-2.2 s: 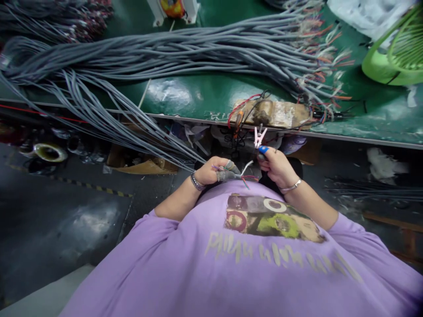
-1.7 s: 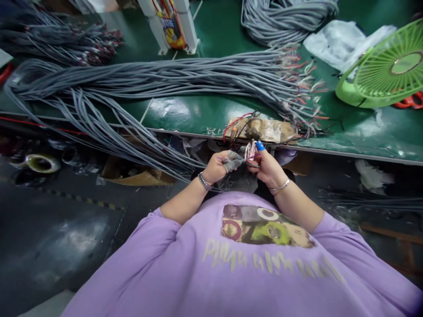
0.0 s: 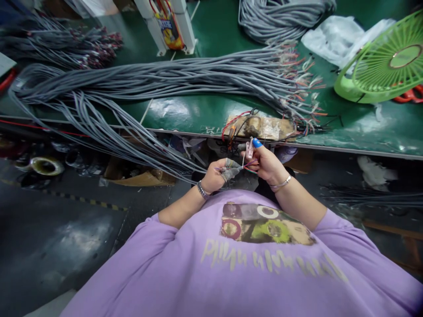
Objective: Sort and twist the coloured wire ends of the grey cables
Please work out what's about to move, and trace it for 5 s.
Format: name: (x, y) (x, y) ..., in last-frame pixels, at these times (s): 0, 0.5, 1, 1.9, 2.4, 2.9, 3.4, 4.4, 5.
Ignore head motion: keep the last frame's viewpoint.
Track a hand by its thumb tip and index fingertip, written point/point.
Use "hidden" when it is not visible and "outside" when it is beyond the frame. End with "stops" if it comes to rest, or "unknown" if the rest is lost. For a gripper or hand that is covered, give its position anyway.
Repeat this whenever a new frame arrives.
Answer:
bunch of grey cables with coloured wire ends: (233, 169) (239, 168) (238, 177) (234, 171) (229, 173) (228, 176) (226, 177) (222, 173) (222, 171)
left hand: (241, 172)/(239, 169) (250, 171)/(244, 169) (247, 181)/(243, 177) (239, 177)/(241, 162) (238, 171)/(233, 172) (232, 173)/(231, 179) (230, 176)/(228, 179) (223, 170)/(224, 176) (223, 168)/(225, 174)
right hand: (257, 133)/(246, 151) (253, 134)/(245, 147) (260, 136)/(249, 152) (236, 180)/(239, 171) (237, 170)/(239, 169) (237, 173)/(241, 171) (237, 174)/(231, 163) (232, 173)/(232, 159) (235, 175)/(229, 165)

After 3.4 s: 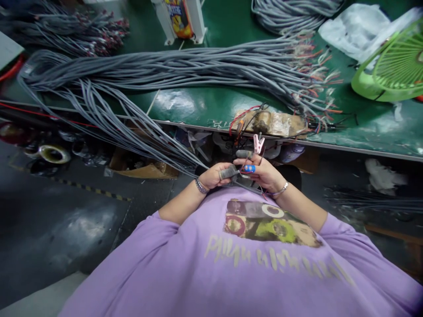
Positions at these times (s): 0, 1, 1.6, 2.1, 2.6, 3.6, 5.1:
bunch of grey cables with coloured wire ends: (231, 172) (228, 168) (228, 166) (235, 183) (240, 162) (241, 176) (238, 180)
left hand: (237, 171)/(234, 175) (230, 164)/(230, 171) (230, 162)/(231, 169) (241, 186)/(240, 187) (249, 162)/(246, 161) (251, 177)/(246, 175) (247, 184)/(243, 183)
right hand: (244, 169)/(238, 158) (239, 168)/(239, 154) (242, 171)/(236, 160) (252, 172)/(256, 177) (263, 137)/(256, 152) (270, 133)/(258, 150) (273, 132)/(260, 148)

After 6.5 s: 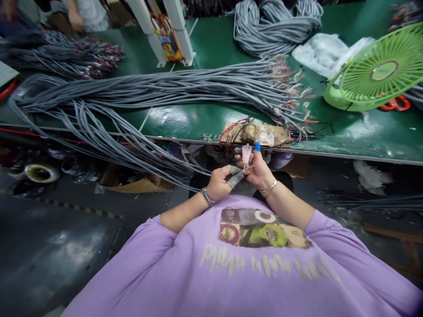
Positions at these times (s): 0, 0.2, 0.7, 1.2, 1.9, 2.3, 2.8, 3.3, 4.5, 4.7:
bunch of grey cables with coloured wire ends: (237, 176) (232, 185) (229, 185) (197, 190) (197, 190) (197, 190) (197, 190) hidden hidden hidden
bunch of grey cables with coloured wire ends: hidden hidden hidden hidden (219, 105) (189, 36) (204, 76) (248, 200) (228, 181) (229, 180)
left hand: (243, 177)/(241, 175) (237, 187)/(237, 183) (235, 185)/(235, 182) (211, 135)/(212, 129) (223, 114)/(217, 104) (204, 42)/(200, 65) (211, 100)/(205, 105) (249, 198)/(250, 194) (236, 192)/(233, 185) (237, 190)/(235, 181)
right hand: (255, 138)/(243, 154) (255, 144)/(245, 159) (252, 150)/(246, 163) (276, 142)/(271, 148) (280, 127)/(273, 134) (277, 126)/(273, 133) (279, 126)/(273, 130) (285, 124)/(277, 129) (238, 184)/(239, 179) (237, 184)/(238, 182)

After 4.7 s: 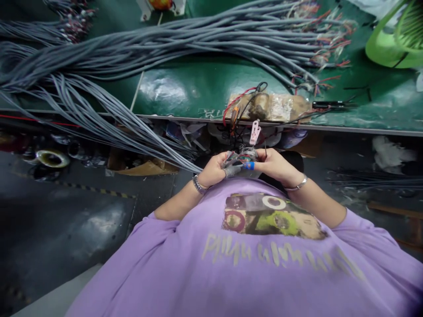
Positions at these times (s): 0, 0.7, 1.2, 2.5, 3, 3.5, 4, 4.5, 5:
bunch of grey cables with coloured wire ends: (235, 163) (213, 163) (211, 162) (228, 169) (217, 166) (221, 172) (235, 148) (238, 147) (239, 149)
left hand: (243, 173)/(241, 164) (218, 163)/(220, 163) (217, 159)/(219, 164) (236, 178)/(233, 175) (224, 168)/(222, 171) (227, 181)/(228, 180) (247, 149)/(241, 151) (251, 148)/(243, 151) (252, 152)/(242, 156)
right hand: (244, 168)/(245, 165) (240, 157)/(245, 161) (229, 165)/(225, 150) (240, 166)/(247, 170) (241, 172)/(229, 163) (261, 147)/(264, 155) (259, 126)/(255, 140) (266, 112)/(251, 135) (268, 114)/(251, 135)

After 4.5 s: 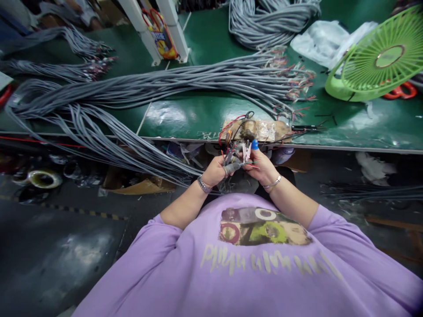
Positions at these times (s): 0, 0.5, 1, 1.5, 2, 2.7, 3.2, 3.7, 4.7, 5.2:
bunch of grey cables with coloured wire ends: (233, 164) (234, 166) (228, 179) (231, 166) (233, 165) (229, 175) (227, 175) (219, 176) (220, 176) (216, 171)
left hand: (244, 164)/(238, 167) (245, 167)/(237, 172) (236, 183)/(234, 181) (239, 167)/(238, 167) (244, 166)/(237, 171) (236, 179)/(236, 179) (235, 178)/(236, 178) (225, 176)/(221, 179) (223, 175)/(225, 179) (217, 167)/(219, 174)
right hand: (254, 135)/(244, 153) (256, 136)/(244, 153) (258, 138)/(246, 155) (253, 137)/(241, 151) (253, 135)/(241, 150) (247, 156)/(243, 164) (233, 173)/(237, 169) (229, 177)/(228, 164) (231, 171)/(234, 173) (233, 170)/(234, 163)

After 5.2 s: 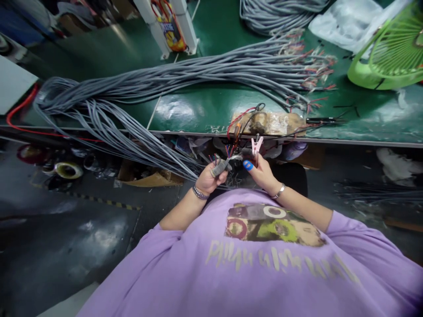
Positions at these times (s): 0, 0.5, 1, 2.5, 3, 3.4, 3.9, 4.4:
bunch of grey cables with coloured wire ends: (223, 165) (228, 177) (234, 164) (241, 178) (238, 170) (238, 166) (234, 170) (227, 167)
left hand: (224, 161)/(227, 169) (231, 177)/(232, 181) (241, 166)/(240, 165) (248, 182)/(248, 179) (248, 170)/(247, 159) (248, 180)/(246, 156) (240, 170)/(238, 173) (231, 165)/(230, 167)
right hand: (241, 164)/(242, 158) (242, 172)/(244, 175) (267, 137)/(262, 155) (269, 136)/(260, 153) (256, 154)/(256, 159) (238, 176)/(238, 170) (245, 166)/(244, 165) (243, 163)/(244, 158)

